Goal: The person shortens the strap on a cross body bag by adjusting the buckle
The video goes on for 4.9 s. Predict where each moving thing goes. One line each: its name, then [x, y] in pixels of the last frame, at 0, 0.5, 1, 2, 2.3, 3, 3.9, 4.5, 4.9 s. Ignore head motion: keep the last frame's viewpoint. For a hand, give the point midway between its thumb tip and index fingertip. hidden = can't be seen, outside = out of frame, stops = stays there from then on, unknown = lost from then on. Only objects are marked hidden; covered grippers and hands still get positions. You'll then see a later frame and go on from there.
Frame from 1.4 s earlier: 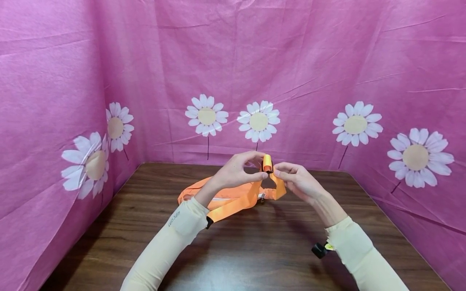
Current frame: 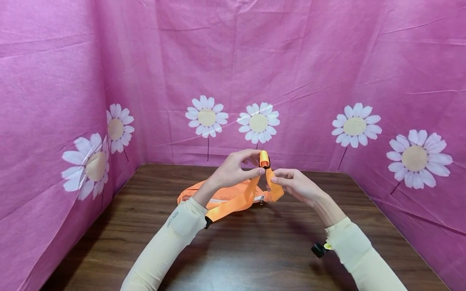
left hand: [270, 164] [272, 167] [276, 171] [272, 176] [273, 177] [269, 174] stops
right hand: [275, 181] [276, 178] [276, 177] [279, 167] [278, 168] [275, 168] [280, 162] [289, 156] [296, 153]

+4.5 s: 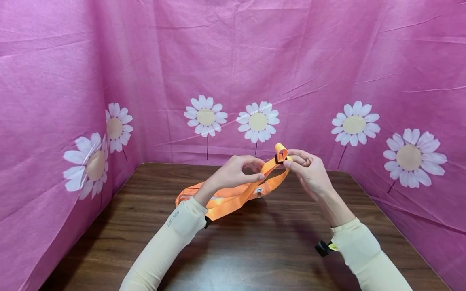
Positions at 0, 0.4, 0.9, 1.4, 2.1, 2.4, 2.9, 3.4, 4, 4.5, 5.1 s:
orange cross body bag: [233, 195] [235, 195] [236, 194] [237, 195] [241, 197] [248, 196] [252, 193] [254, 192] [254, 185] [250, 183] [255, 194]
left hand: [270, 173] [268, 175] [265, 176] [261, 176] [260, 182] [245, 196] [226, 210] [216, 216] [205, 194] [200, 187] [209, 184]
right hand: [291, 158] [298, 154] [304, 151] [306, 150] [312, 146] [322, 141] [332, 138] [340, 137] [361, 134] [361, 134] [337, 137]

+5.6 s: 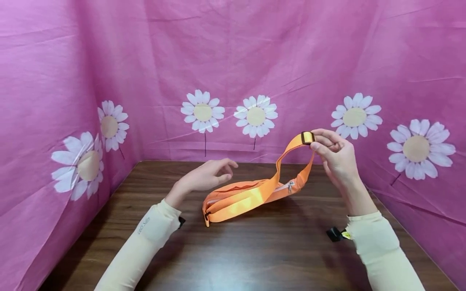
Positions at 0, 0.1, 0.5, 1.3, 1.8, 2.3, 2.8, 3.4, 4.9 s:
left hand: [239, 174] [247, 170] [270, 164] [273, 173] [271, 168] [271, 170] [273, 171] [271, 168] [270, 168]
right hand: [319, 138] [313, 142] [290, 159] [281, 171] [284, 166] [283, 168] [282, 165] [283, 165] [282, 172]

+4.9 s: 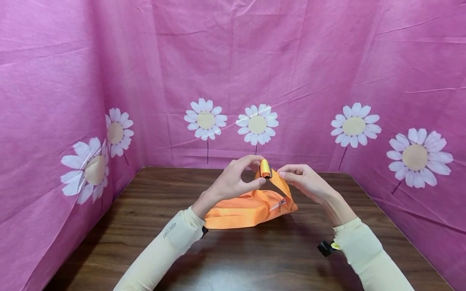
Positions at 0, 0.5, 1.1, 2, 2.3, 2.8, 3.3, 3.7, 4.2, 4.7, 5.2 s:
right hand: [283, 177] [282, 177] [278, 175] [280, 181] [279, 179] [278, 179] [282, 188] [279, 183] stops

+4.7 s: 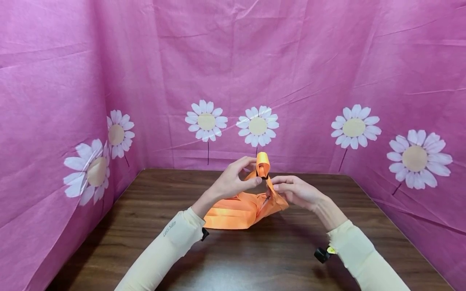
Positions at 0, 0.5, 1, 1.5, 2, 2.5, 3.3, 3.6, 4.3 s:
left hand: [268, 173] [268, 174] [269, 177] [269, 178] [269, 179] [269, 178] [266, 179] [263, 181] [257, 180]
right hand: [276, 188] [277, 185] [277, 178] [274, 177] [273, 178] [273, 178] [276, 176] [276, 176] [289, 165]

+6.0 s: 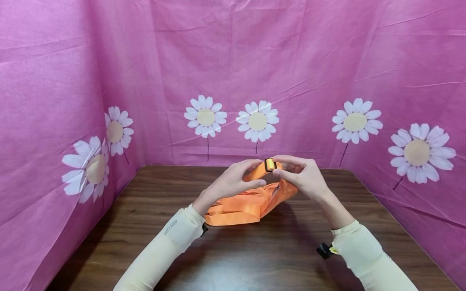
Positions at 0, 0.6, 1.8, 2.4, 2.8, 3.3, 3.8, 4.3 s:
orange cross body bag: [250, 202] [266, 190] [299, 189] [286, 181] [275, 178] [279, 190] [281, 200] [273, 208]
left hand: [270, 174] [257, 168] [222, 155] [215, 166] [209, 165] [222, 181] [258, 167] [274, 174]
right hand: [280, 166] [318, 143] [370, 126] [367, 127] [353, 131] [338, 135] [300, 156] [278, 172]

